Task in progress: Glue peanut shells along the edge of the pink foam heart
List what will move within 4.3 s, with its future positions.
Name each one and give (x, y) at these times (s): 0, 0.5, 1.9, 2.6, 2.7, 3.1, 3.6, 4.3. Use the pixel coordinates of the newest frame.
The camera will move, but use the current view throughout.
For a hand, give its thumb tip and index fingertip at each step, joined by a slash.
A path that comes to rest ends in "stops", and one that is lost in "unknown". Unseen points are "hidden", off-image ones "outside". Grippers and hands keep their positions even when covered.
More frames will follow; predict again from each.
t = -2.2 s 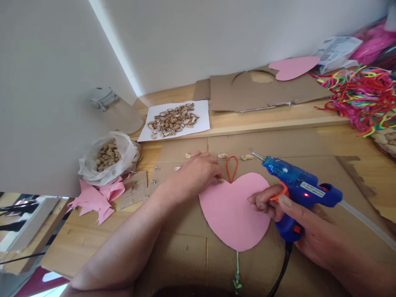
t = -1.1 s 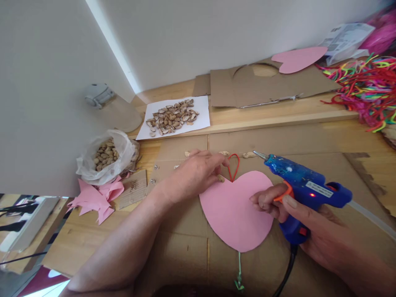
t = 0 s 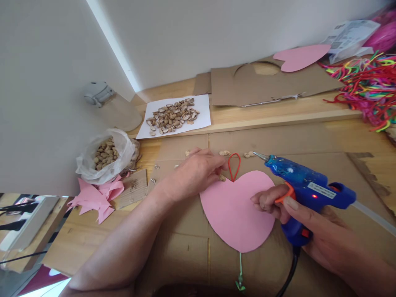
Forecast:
blue hot glue gun: (306, 187) (305, 187) (305, 187) (306, 188) (306, 187) (306, 186) (333, 199) (325, 196)
left hand: (217, 173)/(223, 175) (220, 174)/(225, 181) (222, 174)/(225, 182) (216, 167)/(221, 172) (219, 171)/(224, 178) (222, 175)/(225, 182) (220, 175)/(225, 176) (179, 156)/(180, 160)
right hand: (281, 198)/(271, 201) (281, 198)/(269, 201) (278, 200)/(271, 203) (282, 197)/(272, 204) (283, 198)/(271, 204) (283, 199)/(279, 213) (295, 207)/(284, 213) (293, 209)/(284, 214)

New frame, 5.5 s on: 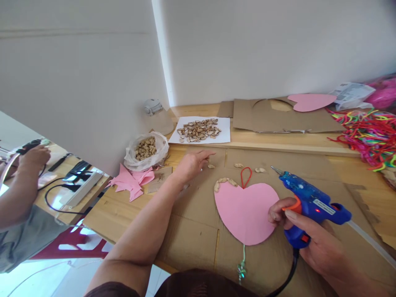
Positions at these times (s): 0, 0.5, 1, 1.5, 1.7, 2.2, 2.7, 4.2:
peanut shell half: (211, 167) (211, 167) (212, 168) (215, 172) (214, 174) (213, 173) (212, 176) (212, 176)
left hand: (204, 160)/(215, 154) (208, 168)/(219, 158) (207, 172)/(217, 165) (209, 173)/(222, 169) (209, 173)/(221, 169) (211, 172)/(219, 168) (208, 169)/(214, 169) (208, 165)/(212, 166)

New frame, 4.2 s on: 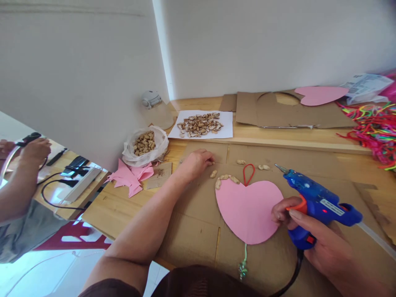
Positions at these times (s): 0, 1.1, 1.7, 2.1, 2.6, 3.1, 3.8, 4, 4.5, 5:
blue hot glue gun: (316, 200) (314, 200) (314, 199) (314, 200) (316, 200) (316, 202) (317, 204) (313, 208) (315, 218) (325, 217)
peanut shell half: (241, 162) (241, 162) (241, 162) (241, 162) (243, 163) (242, 174) (222, 197) (223, 200) (232, 199) (258, 212)
left hand: (210, 162)/(214, 162) (218, 169)/(220, 168) (210, 160)/(211, 164) (216, 162)/(215, 165) (243, 162)/(246, 164) (241, 175)/(246, 164) (228, 205)/(225, 197) (227, 207)/(224, 193) (231, 202)/(230, 187) (260, 212)/(259, 197)
right hand: (289, 208)/(283, 211) (289, 208)/(284, 212) (289, 208)/(283, 210) (286, 207)/(280, 209) (288, 207)/(281, 210) (288, 208)/(281, 211) (289, 213)/(282, 214) (286, 217)/(276, 217) (298, 228)/(282, 223) (291, 219)/(282, 217)

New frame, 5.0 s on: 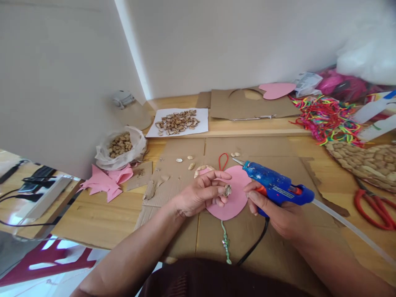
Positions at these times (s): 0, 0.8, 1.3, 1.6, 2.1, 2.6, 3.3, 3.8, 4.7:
blue hot glue gun: (273, 184) (263, 181) (261, 181) (260, 185) (265, 181) (270, 181) stops
peanut shell half: (227, 191) (207, 184) (195, 197) hidden hidden hidden (198, 192) (213, 187) (197, 186)
left hand: (227, 189)/(228, 178) (207, 187)/(210, 174) (195, 200)/(197, 186) (199, 206)/(205, 193) (182, 200)/(191, 187) (184, 199)/(193, 191) (193, 195)/(199, 183) (209, 189)/(217, 177) (193, 190)/(197, 178)
right hand: (250, 191)/(246, 191) (246, 187)/(243, 189) (244, 193)/(242, 191) (242, 195)/(241, 197) (247, 190)/(245, 192) (250, 190)/(248, 192) (251, 185)/(250, 188) stops

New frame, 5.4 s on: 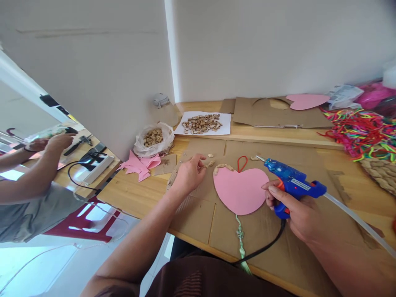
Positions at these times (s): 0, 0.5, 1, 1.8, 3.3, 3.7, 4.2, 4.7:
blue hot glue gun: (290, 180) (289, 180) (290, 180) (311, 180) (291, 182) (353, 251) outside hidden
pink foam heart with red loop and green tassel: (241, 190) (241, 190) (241, 190) (241, 190) (241, 190) (241, 190) (266, 198) (264, 207)
left hand: (201, 169)/(205, 160) (203, 170)/(203, 165) (198, 169)/(201, 164) (208, 162)/(210, 163) (224, 203)/(235, 201) (207, 195)/(216, 192) (247, 211)/(252, 195) (247, 267)/(256, 257)
right hand: (268, 185)/(266, 188) (269, 185)/(266, 188) (268, 186)/(266, 188) (281, 184)/(281, 186) (273, 191)/(265, 190) (314, 257)/(302, 251) outside outside

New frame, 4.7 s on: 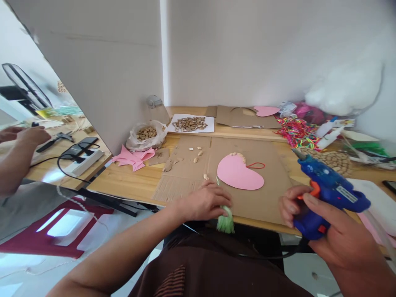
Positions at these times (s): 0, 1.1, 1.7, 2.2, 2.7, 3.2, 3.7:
blue hot glue gun: (330, 186) (285, 176) (280, 172) (276, 180) (270, 187) (281, 191) (279, 193)
pink foam heart with red loop and green tassel: (239, 172) (228, 174) stops
left hand: (229, 212)/(235, 207) (198, 172)/(202, 169) (201, 171)/(204, 173) (201, 172)/(202, 174) (199, 172)/(199, 176) (193, 172)/(196, 175) (192, 171)/(198, 168)
right hand: (298, 194)/(292, 196) (267, 176)/(265, 178) (263, 174)/(261, 177) (257, 186)/(256, 188) (251, 193)/(250, 197) (262, 196)/(262, 200) (261, 198)/(260, 201)

